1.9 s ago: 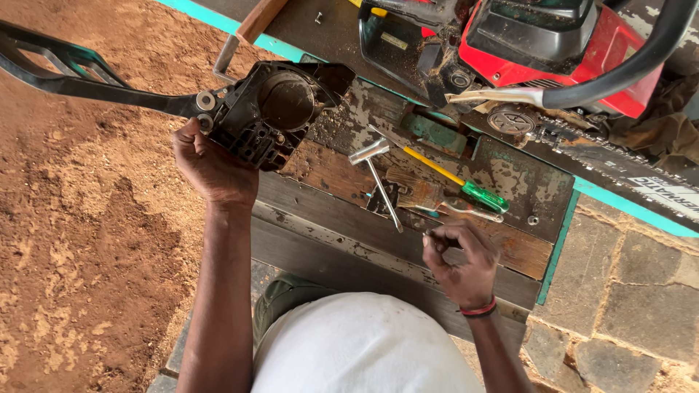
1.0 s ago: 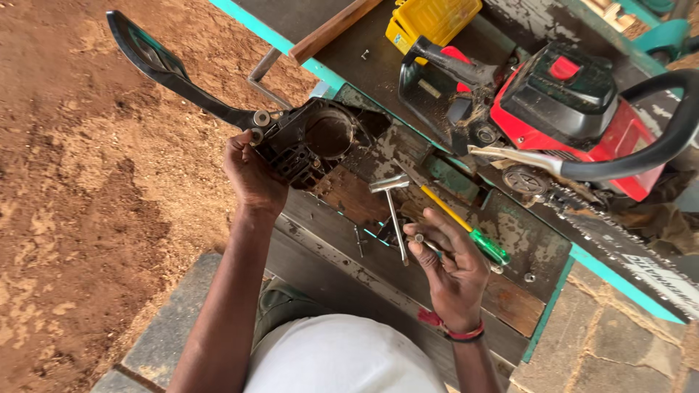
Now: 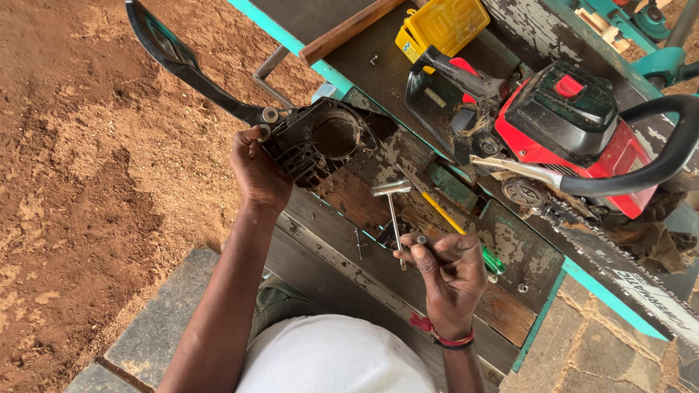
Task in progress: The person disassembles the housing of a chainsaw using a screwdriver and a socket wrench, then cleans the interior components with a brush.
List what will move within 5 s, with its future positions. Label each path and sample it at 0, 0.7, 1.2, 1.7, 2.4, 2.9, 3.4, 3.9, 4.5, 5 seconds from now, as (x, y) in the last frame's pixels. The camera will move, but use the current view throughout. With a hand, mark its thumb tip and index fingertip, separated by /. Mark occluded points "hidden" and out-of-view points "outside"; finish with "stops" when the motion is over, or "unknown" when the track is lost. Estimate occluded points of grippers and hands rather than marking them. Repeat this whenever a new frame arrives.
black chainsaw clutch cover with brake handle: (311, 142) (313, 142) (287, 125) (257, 120) (268, 117) (283, 116) (320, 122) (378, 122) (385, 120) (382, 115)
silver T-shaped socket wrench: (394, 215) (394, 215) (394, 215) (394, 215) (394, 215) (403, 214) (444, 198) (509, 208) (473, 200) (423, 201)
left hand: (256, 129)/(272, 126) (256, 128)/(272, 127) (228, 132)/(247, 117) (197, 134)/(214, 117) (209, 122)/(224, 118) (225, 118)/(242, 108) (259, 116)/(278, 110) (308, 100)/(340, 84) (323, 96)/(348, 75) (329, 94)/(345, 73)
right hand: (422, 248)/(432, 244) (422, 249)/(426, 226) (466, 200)/(465, 194) (430, 172)/(433, 165) (403, 160)/(407, 158) (397, 231)/(409, 228) (446, 221)/(439, 225) (505, 219)/(495, 215) (457, 195)/(457, 185) (412, 194)/(419, 180)

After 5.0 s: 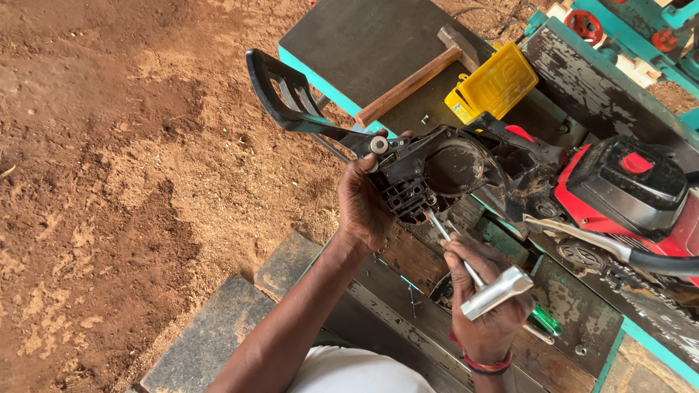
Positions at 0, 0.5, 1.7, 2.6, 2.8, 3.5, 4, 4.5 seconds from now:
black chainsaw clutch cover with brake handle: (423, 174) (411, 171) (354, 209) (288, 325) (269, 344) (282, 290) (311, 267) (316, 267)
silver T-shaped socket wrench: (472, 273) (494, 272) (430, 243) (414, 217) (414, 217) hidden hidden hidden
paint brush with green and red handle: (477, 300) (477, 300) (477, 300) (521, 260) (452, 307) (265, 305) (289, 282) (323, 267)
left hand: (373, 155)/(387, 132) (363, 156)/(373, 133) (304, 192)/(318, 175) (240, 315)/(260, 292) (224, 327)/(247, 307) (247, 288)/(249, 278) (274, 263)/(284, 258) (298, 254)/(310, 252)
right hand: (454, 254)/(461, 240) (474, 260)/(474, 248) (426, 255)/(425, 256) (521, 270)/(529, 261) (456, 326)/(462, 310) (268, 328)/(274, 318) (300, 287)/(299, 275) (332, 271)/(335, 260)

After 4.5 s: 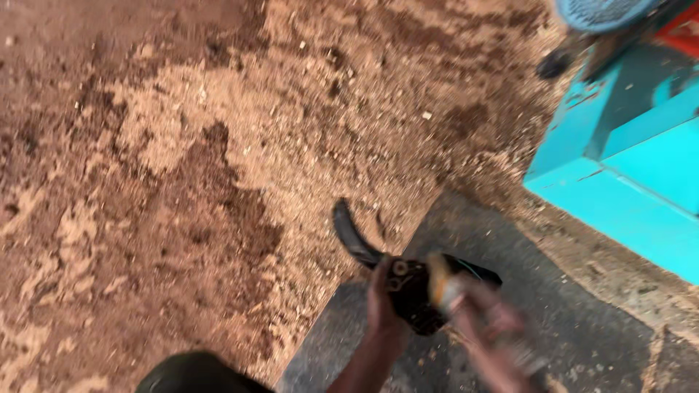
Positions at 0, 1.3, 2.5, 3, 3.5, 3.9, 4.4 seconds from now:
black chainsaw clutch cover with brake handle: (417, 290) (402, 275) (402, 267) (346, 164) (407, 148) (328, 118) (314, 124)
paint brush with green and red handle: (453, 295) (432, 307) (401, 299) (364, 275) (370, 276) (330, 343) (314, 373)
left hand: (383, 262)/(404, 261) (415, 288)/(415, 281) (354, 224)/(377, 223) (380, 221)/(407, 218) (310, 277)/(348, 246) (292, 96)/(306, 81) (274, 109)/(276, 100)
right hand: (458, 303)/(458, 281) (390, 273)/(387, 248) (399, 294)/(398, 266) (347, 304)/(348, 266) (329, 348)/(320, 298) (314, 352)/(300, 298) (298, 391)/(316, 343)

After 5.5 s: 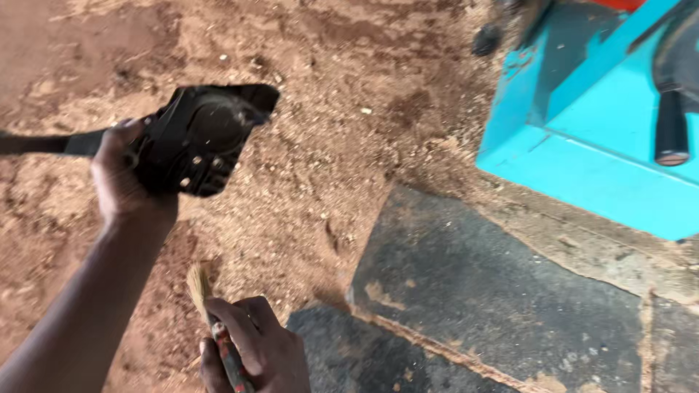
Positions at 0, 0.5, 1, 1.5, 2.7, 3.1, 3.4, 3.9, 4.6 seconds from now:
black chainsaw clutch cover with brake handle: (197, 138) (209, 145) (223, 148) (234, 157) (265, 168) (282, 162) (259, 176) (291, 163) (272, 170)
paint brush with green and red handle: (215, 325) (251, 297) (251, 295) (261, 286) (307, 239) (269, 208) (289, 200) (280, 215) (255, 231)
left hand: (133, 128)/(132, 122) (148, 132)/(147, 119) (169, 138)/(166, 125) (181, 140)/(184, 129) (203, 129)/(226, 137) (216, 140)/(237, 136) (227, 141)/(241, 152) (284, 184)/(269, 152) (222, 129)/(254, 154)
right hand: (210, 339)/(212, 302) (238, 307)/(251, 272) (242, 310)/(253, 275) (257, 301)/(264, 267) (312, 241)/(330, 212) (281, 211)/(291, 183) (279, 213)/(279, 199) (265, 231)/(278, 202) (249, 247)/(257, 215)

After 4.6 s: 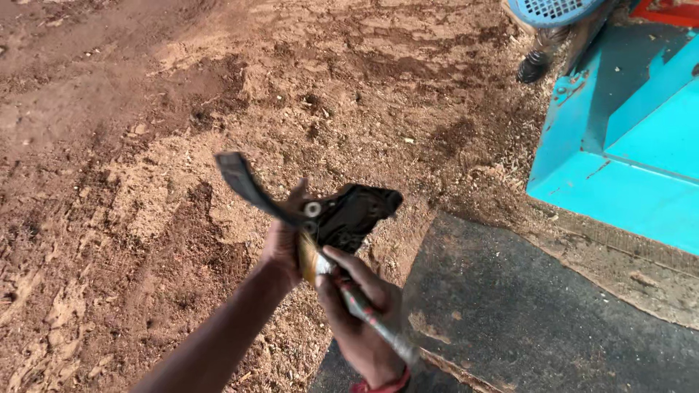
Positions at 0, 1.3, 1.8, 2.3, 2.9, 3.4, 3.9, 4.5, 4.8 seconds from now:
black chainsaw clutch cover with brake handle: (341, 218) (287, 220) (249, 203) (211, 231) (315, 233) (377, 248) (375, 250) (359, 270) (344, 269)
paint brush with green and red handle: (330, 270) (339, 295) (364, 310) (486, 316) (430, 255) (411, 221) (425, 232) (397, 266) (360, 283)
left hand: (305, 186)/(325, 205) (223, 193)/(238, 204) (163, 201)/(206, 197) (128, 226)/(174, 213) (255, 238)/(283, 228) (339, 237)/(349, 239) (351, 250)/(354, 249) (324, 264)/(335, 265) (301, 274)/(317, 271)
right hand: (325, 283)/(331, 256) (332, 297)/(337, 282) (363, 320)/(358, 313) (491, 316)/(505, 309) (424, 247)/(422, 238) (398, 249)/(399, 232) (402, 253)/(403, 234) (395, 278)/(400, 263) (362, 282)/(358, 267)

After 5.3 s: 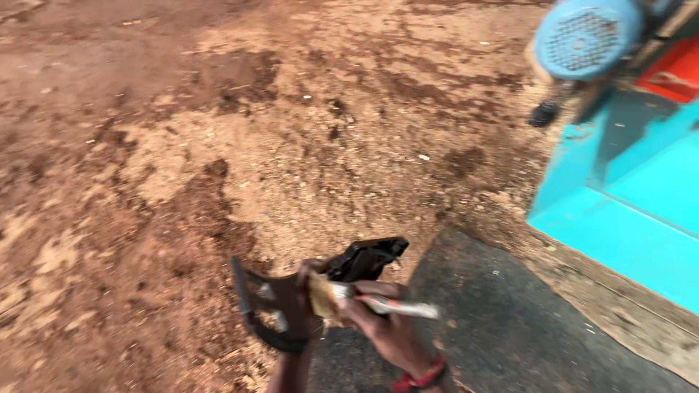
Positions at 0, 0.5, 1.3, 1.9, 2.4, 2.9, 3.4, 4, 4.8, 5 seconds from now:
black chainsaw clutch cover with brake handle: (349, 267) (349, 273) (314, 274) (313, 312) (298, 303) (283, 292) (352, 272) (359, 269) (357, 258) (348, 259)
paint brush with green and red handle: (344, 297) (371, 267) (359, 248) (388, 251) (385, 262) (370, 284) (427, 286) (441, 249) (416, 217) (395, 261)
left hand: (321, 277)/(323, 266) (317, 257)/(330, 249) (254, 244)/(314, 220) (221, 232)/(294, 194) (210, 225)/(275, 181) (133, 272)/(158, 206) (307, 222)/(338, 215) (326, 230)/(326, 209) (321, 224)/(330, 216) (325, 224)/(338, 220)
right hand: (355, 303)/(358, 291) (370, 264)/(369, 248) (362, 245)/(359, 234) (382, 238)/(381, 226) (388, 259)/(386, 244) (335, 280)/(328, 276) (394, 272)/(382, 256) (443, 246)/(440, 225) (401, 210)/(409, 185) (384, 250)/(384, 231)

